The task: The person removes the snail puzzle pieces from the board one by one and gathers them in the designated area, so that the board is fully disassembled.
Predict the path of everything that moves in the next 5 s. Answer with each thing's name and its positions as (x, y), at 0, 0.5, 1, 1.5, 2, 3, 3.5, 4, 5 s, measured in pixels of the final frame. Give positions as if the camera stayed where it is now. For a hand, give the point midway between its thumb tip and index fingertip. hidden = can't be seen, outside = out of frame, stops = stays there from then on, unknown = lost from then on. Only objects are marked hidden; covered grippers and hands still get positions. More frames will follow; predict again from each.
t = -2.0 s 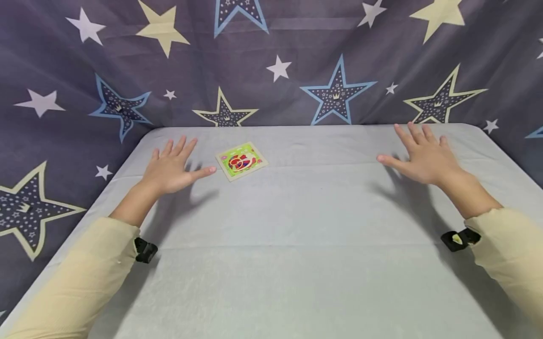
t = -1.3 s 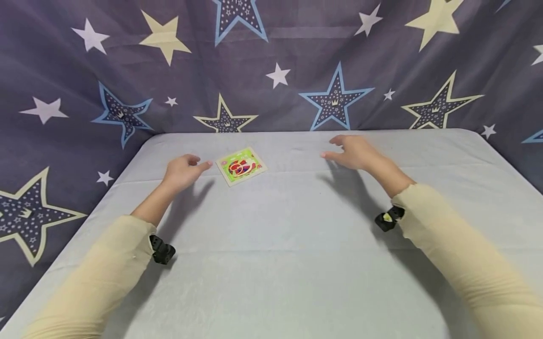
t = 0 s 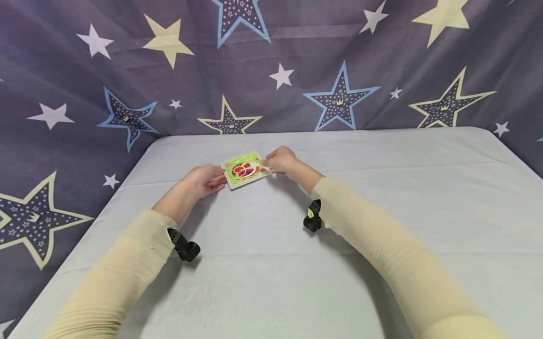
wooden snail puzzle board: (245, 170) (245, 170) (254, 171) (272, 175) (290, 185) (310, 208) (308, 211) (307, 212) (308, 215)
left hand: (219, 171) (223, 176) (230, 177) (245, 180) (263, 188) (280, 208) (277, 211) stops
right hand: (259, 161) (260, 167) (268, 167) (285, 172) (305, 184) (326, 207) (323, 212) stops

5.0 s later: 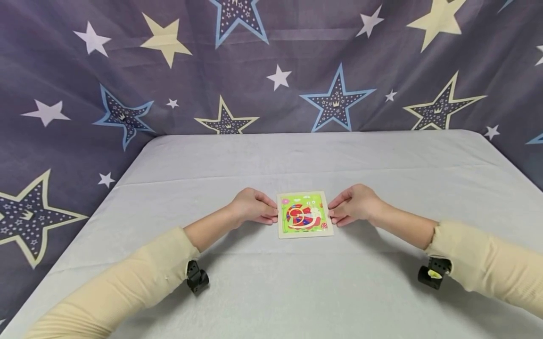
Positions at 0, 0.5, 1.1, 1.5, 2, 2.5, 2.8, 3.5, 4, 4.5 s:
left hand: (273, 212) (275, 207) (299, 221) stops
right hand: (323, 212) (321, 205) (311, 203) stops

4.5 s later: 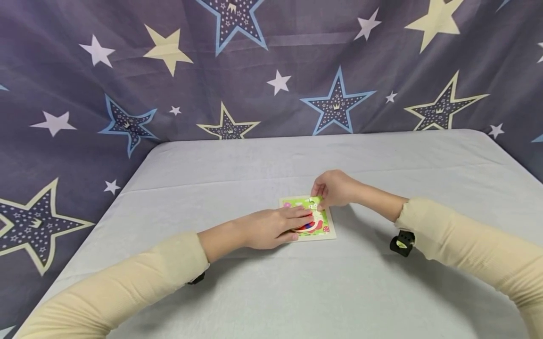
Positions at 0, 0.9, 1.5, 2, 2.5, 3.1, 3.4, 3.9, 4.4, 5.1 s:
green corner puzzle piece: (316, 202) (315, 203) (314, 202) (314, 202) (314, 202) (322, 195) (339, 187) (369, 183) (376, 189) (372, 188)
right hand: (311, 203) (311, 199) (308, 200) (308, 199) (306, 200) (317, 190) (333, 182) (358, 177) (369, 183) (364, 183)

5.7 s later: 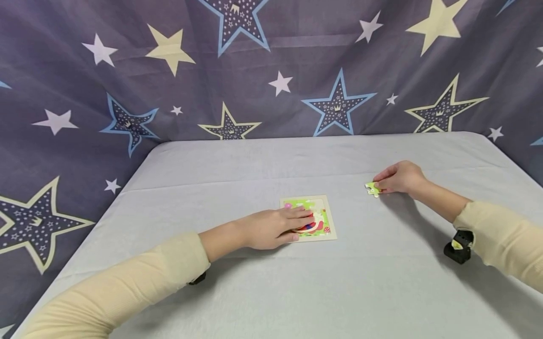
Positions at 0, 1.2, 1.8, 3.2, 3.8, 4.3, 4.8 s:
right hand: (368, 184) (367, 185) (365, 188) (306, 208) (306, 208) (305, 205) (303, 202)

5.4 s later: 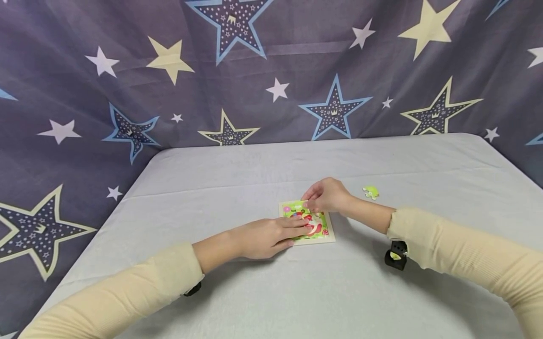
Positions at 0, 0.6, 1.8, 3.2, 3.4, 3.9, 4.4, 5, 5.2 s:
green and red puzzle piece: (300, 207) (305, 203) (347, 192) stops
right hand: (299, 204) (303, 199) (344, 189) (345, 190) (345, 190) (342, 185) (312, 202) (291, 207) (291, 207)

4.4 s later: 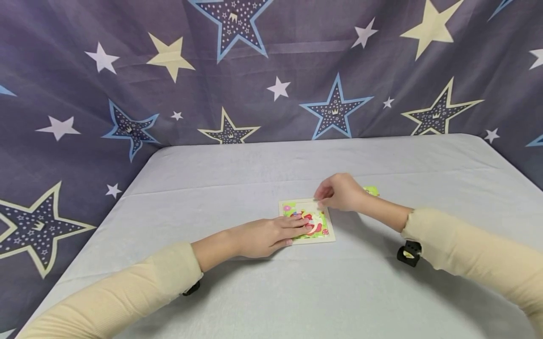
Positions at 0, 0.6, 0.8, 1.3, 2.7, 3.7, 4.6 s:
right hand: (313, 202) (291, 206) (292, 207) (291, 206) (287, 204) stops

